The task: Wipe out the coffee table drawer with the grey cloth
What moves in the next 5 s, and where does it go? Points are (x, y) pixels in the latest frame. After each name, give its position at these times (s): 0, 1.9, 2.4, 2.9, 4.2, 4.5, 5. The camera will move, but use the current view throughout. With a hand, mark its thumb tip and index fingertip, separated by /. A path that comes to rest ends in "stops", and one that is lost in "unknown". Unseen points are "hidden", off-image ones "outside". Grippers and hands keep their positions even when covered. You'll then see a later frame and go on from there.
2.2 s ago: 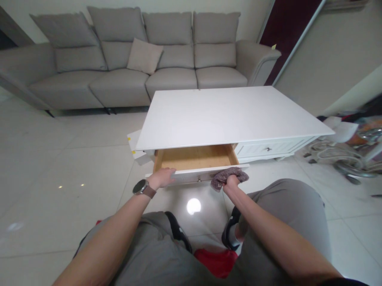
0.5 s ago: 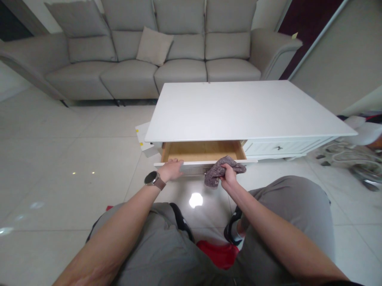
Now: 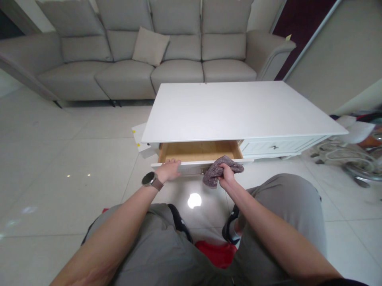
grey cloth: (220, 170) (190, 170) (188, 174) (187, 177) (178, 169) (179, 166) (175, 162)
left hand: (180, 174)/(180, 166) (161, 168)/(167, 167) (157, 166)/(162, 168) (158, 167)/(164, 166) (190, 169)/(185, 162) (174, 152)/(173, 153) (183, 170)/(179, 158)
right hand: (218, 166)/(222, 165) (185, 173)/(188, 170) unknown

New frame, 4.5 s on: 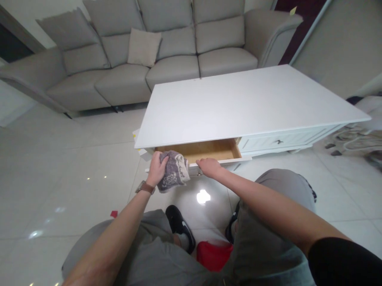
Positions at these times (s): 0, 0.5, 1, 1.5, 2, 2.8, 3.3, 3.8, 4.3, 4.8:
grey cloth: (173, 170) (169, 166) (158, 180) (149, 177) (172, 170) (164, 172) (159, 171) (148, 173) (176, 170) (203, 167)
left hand: (167, 156)/(166, 156) (177, 173)/(173, 161) (151, 180)/(149, 169) (140, 174)/(137, 166) (191, 176)/(187, 161) (184, 172)/(179, 164) (176, 173)/(172, 164) (168, 173)/(163, 163) (196, 170)/(193, 162) (225, 169)/(222, 156)
right hand: (203, 165)/(199, 165) (202, 166)/(197, 165) (202, 167)/(197, 166) (202, 167)/(197, 166) (201, 169)/(196, 165) (202, 171)/(198, 166) (202, 172)/(199, 167) (204, 171)/(200, 166) (216, 169)/(213, 164) (228, 165)/(227, 162)

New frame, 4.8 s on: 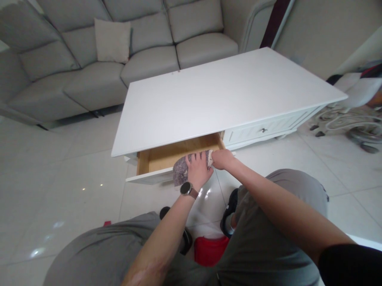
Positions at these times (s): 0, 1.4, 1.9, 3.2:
grey cloth: (189, 167) (135, 99) (170, 125) (169, 126)
white drawer with wooden interior: (178, 160) (183, 158) (184, 157) (176, 152)
left hand: (210, 167)/(206, 153) (143, 109)/(130, 100) (165, 145)/(163, 138) (146, 157)/(133, 143)
right hand: (213, 162)/(213, 159) (194, 170)/(191, 165) (194, 169)/(190, 165) (201, 143)/(203, 126)

